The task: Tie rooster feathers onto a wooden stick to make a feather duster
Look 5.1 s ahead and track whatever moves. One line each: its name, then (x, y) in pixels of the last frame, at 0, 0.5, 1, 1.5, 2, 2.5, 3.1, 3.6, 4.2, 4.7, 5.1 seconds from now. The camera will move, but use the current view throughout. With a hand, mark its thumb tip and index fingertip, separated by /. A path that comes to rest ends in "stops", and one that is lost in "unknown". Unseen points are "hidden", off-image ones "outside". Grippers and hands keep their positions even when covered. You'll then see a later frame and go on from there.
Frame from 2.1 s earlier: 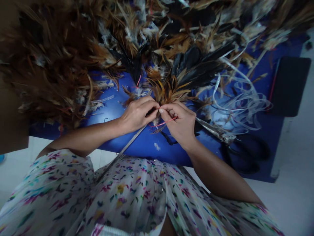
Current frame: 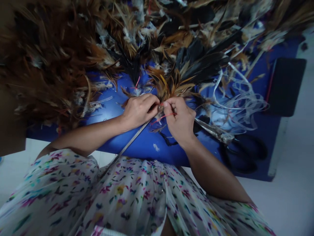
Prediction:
feather duster on wooden stick: (164, 98) (165, 96) (165, 95) (165, 95) (166, 95) (166, 95) (166, 96) (166, 101) (158, 78) (170, 46) outside
red string: (166, 116) (166, 112) (167, 118) (167, 118) (166, 112) (166, 112) (165, 111) (164, 112) (185, 108) (187, 91) (201, 75)
left hand: (156, 106)/(157, 106) (157, 103)/(158, 104) (156, 101)/(157, 100) (157, 101)/(157, 101) (158, 101)/(159, 101) (157, 100)/(158, 100) (158, 97)/(159, 94) (169, 117)/(162, 112) (163, 98)/(157, 94) (171, 61)/(157, 66) (186, 22)/(185, 40)
right hand: (166, 104)/(165, 106) (168, 102)/(169, 103) (170, 109)/(172, 101) (166, 105)/(166, 105) (170, 103)/(170, 103) (172, 102)/(172, 103) (170, 104)/(174, 97) (167, 112)/(174, 99) (236, 137)/(239, 126) (256, 140)/(257, 131) (258, 139)/(255, 132)

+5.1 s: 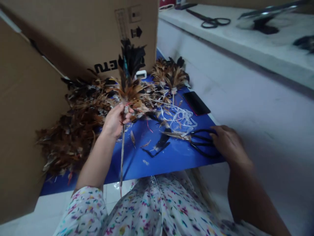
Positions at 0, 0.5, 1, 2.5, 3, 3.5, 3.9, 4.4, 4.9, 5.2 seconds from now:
large black-handled scissors: (192, 139) (194, 139) (207, 153) (146, 134) (146, 134) (147, 133) (147, 132) (148, 132) (165, 135) (179, 138)
red string: (140, 113) (145, 112) (143, 113) (142, 103) (142, 100) (143, 101) (144, 102) (150, 115) stops
left hand: (126, 104)/(128, 106) (131, 104)/(130, 106) (126, 102)/(127, 107) (123, 102)/(123, 107) (123, 103)/(122, 107) (124, 104)/(123, 110) (126, 105)/(124, 110) (126, 105)/(126, 110) (120, 103)/(126, 105) (122, 106)/(126, 105)
right hand: (210, 133)/(207, 130) (200, 145)/(197, 138) (212, 163)/(212, 147) (141, 145)/(143, 129) unknown

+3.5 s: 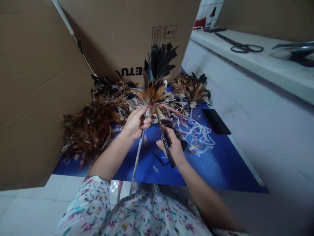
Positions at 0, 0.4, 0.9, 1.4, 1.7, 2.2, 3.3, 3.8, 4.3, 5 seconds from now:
feather duster on wooden stick: (150, 103) (151, 103) (151, 103) (148, 103) (149, 104) (146, 110) (132, 114) (135, 115) (137, 116) (147, 123)
large black-handled scissors: (164, 138) (165, 137) (165, 137) (181, 145) (194, 151) (198, 156) (209, 160) stops
red string: (167, 107) (168, 108) (171, 122) (171, 122) (171, 122) hidden hidden hidden hidden hidden
tan feather tuft: hidden hidden hidden hidden hidden hidden (159, 112) (158, 105) (167, 103) (151, 114)
left hand: (150, 106)/(147, 111) (151, 107)/(149, 112) (151, 108)/(149, 112) (144, 105)/(150, 107) (145, 107)/(150, 107) (145, 115)/(145, 115) (133, 116)/(137, 116) (135, 116)/(138, 118) (139, 117)/(139, 119) (147, 121)/(149, 126)
right hand: (156, 141)/(160, 130) (157, 139)/(159, 131) (158, 139)/(159, 134) (174, 151)/(176, 139) (191, 158)/(192, 145) (200, 162)/(197, 150) (164, 115)/(162, 116) (161, 112)/(164, 110) (166, 112)/(171, 110) (151, 122)/(153, 125)

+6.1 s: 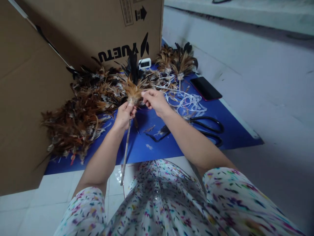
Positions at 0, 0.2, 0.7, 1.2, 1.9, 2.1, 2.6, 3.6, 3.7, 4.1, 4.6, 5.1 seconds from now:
feather duster on wooden stick: (132, 100) (127, 98) (121, 96) (121, 96) (124, 97) (124, 98) (126, 98) (128, 100) (128, 100) (128, 99) (130, 99) (132, 101)
tan feather tuft: (133, 92) (128, 88) (118, 85) (119, 86) (122, 87) (123, 88) (125, 89) (128, 90) (128, 90) (128, 89) (130, 90) (133, 92)
golden feather tuft: hidden hidden hidden (147, 89) (153, 78) (156, 75) (161, 65) (156, 72) (157, 70) (152, 79) (145, 84) (146, 84)
left hand: (135, 101)/(135, 107) (130, 98)/(131, 104) (123, 97)/(123, 101) (123, 97)/(123, 102) (126, 98)/(125, 102) (126, 99)/(126, 103) (128, 99)/(127, 104) (129, 101)/(130, 105) (129, 101)/(130, 105) (129, 102)/(130, 105) (132, 102)/(132, 103) (134, 102)/(134, 106)
right hand: (142, 93)/(145, 98) (159, 82)/(159, 86) (153, 99)/(147, 99) (151, 94)/(149, 95) (154, 85)/(157, 89) (155, 83)/(158, 85) (156, 75)/(158, 77) (147, 78)/(153, 80) (146, 80)/(152, 81) (141, 87)/(150, 85) (137, 97)/(142, 94) (136, 96)/(141, 93)

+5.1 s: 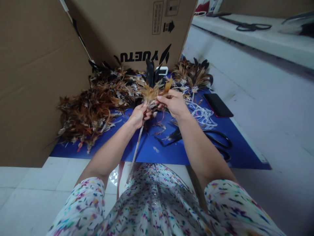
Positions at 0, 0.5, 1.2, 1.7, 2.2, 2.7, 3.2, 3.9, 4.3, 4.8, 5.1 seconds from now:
golden feather tuft: (166, 88) (189, 79) (198, 76) (167, 88) (162, 93) (161, 92) (159, 93) (157, 96) (156, 98) (155, 99) (154, 100)
left hand: (148, 104)/(149, 107) (148, 104)/(146, 108) (148, 102)/(146, 107) (145, 104)/(148, 107) (145, 102)/(147, 106) (149, 99)/(150, 108) (150, 101)/(154, 110) (151, 103)/(153, 111) (154, 105)/(156, 113) (158, 114)/(157, 114) (157, 111)/(156, 114)
right hand: (155, 98)/(159, 96) (176, 80)/(176, 84) (187, 75)/(178, 77) (160, 102)/(162, 98) (153, 106)/(156, 103) (152, 104)/(154, 102) (151, 105)/(154, 103) (149, 103)/(152, 103) (149, 106)/(154, 106) (151, 107)/(153, 108) (151, 107)/(152, 107)

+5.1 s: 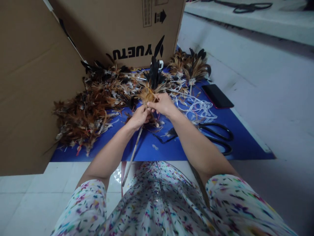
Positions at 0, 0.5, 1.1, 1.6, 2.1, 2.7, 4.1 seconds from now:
feather duster on wooden stick: (149, 102) (140, 97) (134, 95) (135, 96) (138, 98) (139, 98) (151, 105)
tan feather tuft: (145, 94) (135, 88) (129, 87) (130, 88) (132, 89) (133, 89) (148, 94)
golden feather tuft: (150, 96) (137, 89) (130, 87) (131, 87) (134, 88) (135, 88) (150, 94)
brown feather: hidden hidden hidden hidden (170, 115) (171, 77) (161, 97)
left hand: (153, 108)/(152, 111) (142, 99)/(139, 104) (134, 97)/(132, 100) (137, 97)/(133, 101) (140, 100)/(137, 103) (140, 101)/(138, 103) (153, 105)/(151, 109)
right hand: (147, 104)/(148, 104) (147, 105)/(147, 103) (160, 106)/(160, 109) (182, 104)/(174, 105) (181, 110)/(177, 111) (171, 88)/(176, 88) (150, 106)/(155, 108)

